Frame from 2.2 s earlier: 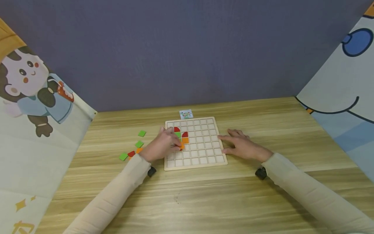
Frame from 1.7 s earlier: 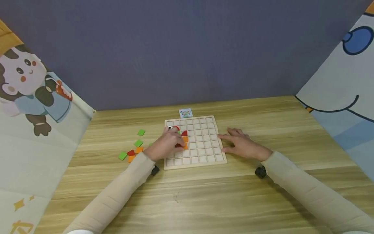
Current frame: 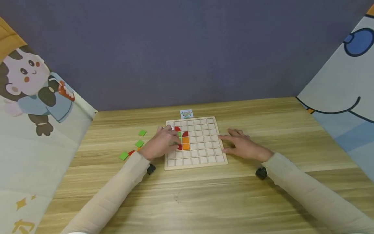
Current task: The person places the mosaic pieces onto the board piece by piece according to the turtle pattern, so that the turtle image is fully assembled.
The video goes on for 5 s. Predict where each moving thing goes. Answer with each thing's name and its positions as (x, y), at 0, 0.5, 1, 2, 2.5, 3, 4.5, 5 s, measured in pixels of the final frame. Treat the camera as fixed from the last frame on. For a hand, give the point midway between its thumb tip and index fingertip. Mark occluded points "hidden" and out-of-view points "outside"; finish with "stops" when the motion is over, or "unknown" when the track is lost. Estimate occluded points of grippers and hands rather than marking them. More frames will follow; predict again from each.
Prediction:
green square tile: (153, 146) (153, 146) (153, 146) (155, 146) (159, 142) (173, 136) (190, 133) (190, 132)
left hand: (181, 148) (164, 145) (154, 149) (155, 149) (160, 144) (173, 139) (191, 135) (191, 134)

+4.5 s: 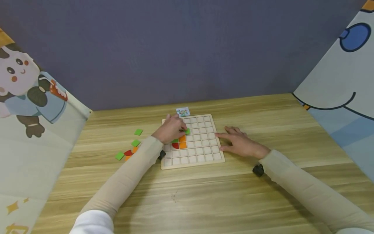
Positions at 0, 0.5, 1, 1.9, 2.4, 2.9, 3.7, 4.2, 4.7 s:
green square tile: (187, 131) (187, 130) (182, 125) (190, 132) stops
left hand: (188, 134) (188, 133) (184, 127) (190, 134) (190, 135) (190, 135) (162, 131) (154, 135) (147, 140)

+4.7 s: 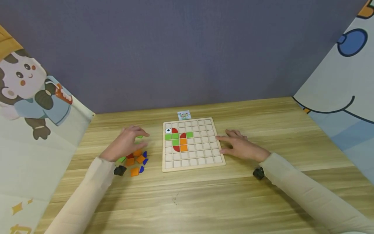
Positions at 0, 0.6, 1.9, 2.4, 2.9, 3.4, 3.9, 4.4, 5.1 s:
orange square tile: (138, 153) (138, 153) (138, 153) (138, 153) (138, 153) (139, 151) (140, 150) (147, 148) (171, 142)
left hand: (149, 142) (138, 150) (138, 155) (139, 153) (139, 157) (140, 155) (142, 153) (147, 151) (172, 146)

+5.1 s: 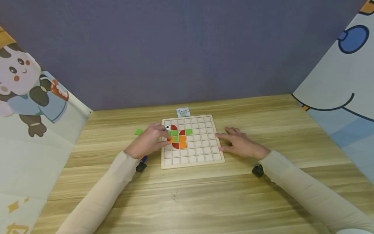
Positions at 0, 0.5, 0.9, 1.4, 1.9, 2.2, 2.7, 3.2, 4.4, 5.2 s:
orange square tile: (170, 140) (185, 139) (190, 139) stops
left hand: (171, 143) (186, 142) (192, 141) (194, 141) (193, 141) (191, 143) (174, 141) (157, 146) (140, 150) (138, 144)

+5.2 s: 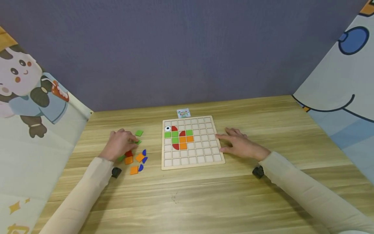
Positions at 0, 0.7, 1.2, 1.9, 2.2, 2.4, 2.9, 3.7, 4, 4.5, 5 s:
green square tile: (138, 142) (144, 138) (159, 136) (185, 141) (190, 145) stops
left hand: (138, 145) (144, 141) (160, 138) (185, 144) (191, 147) (192, 147) (192, 148) (189, 146) (178, 141) (151, 141) (140, 156)

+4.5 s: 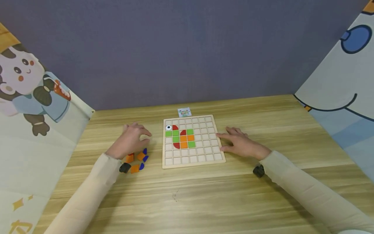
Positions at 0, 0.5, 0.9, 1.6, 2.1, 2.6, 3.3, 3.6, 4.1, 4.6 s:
orange square tile: (141, 156) (141, 156) (141, 156) (142, 154) (145, 149) (152, 144) (170, 135) (180, 135) (194, 131) (197, 131)
left hand: (151, 140) (140, 155) (141, 159) (142, 158) (144, 152) (153, 148) (170, 138) (181, 137) (196, 133) (199, 133)

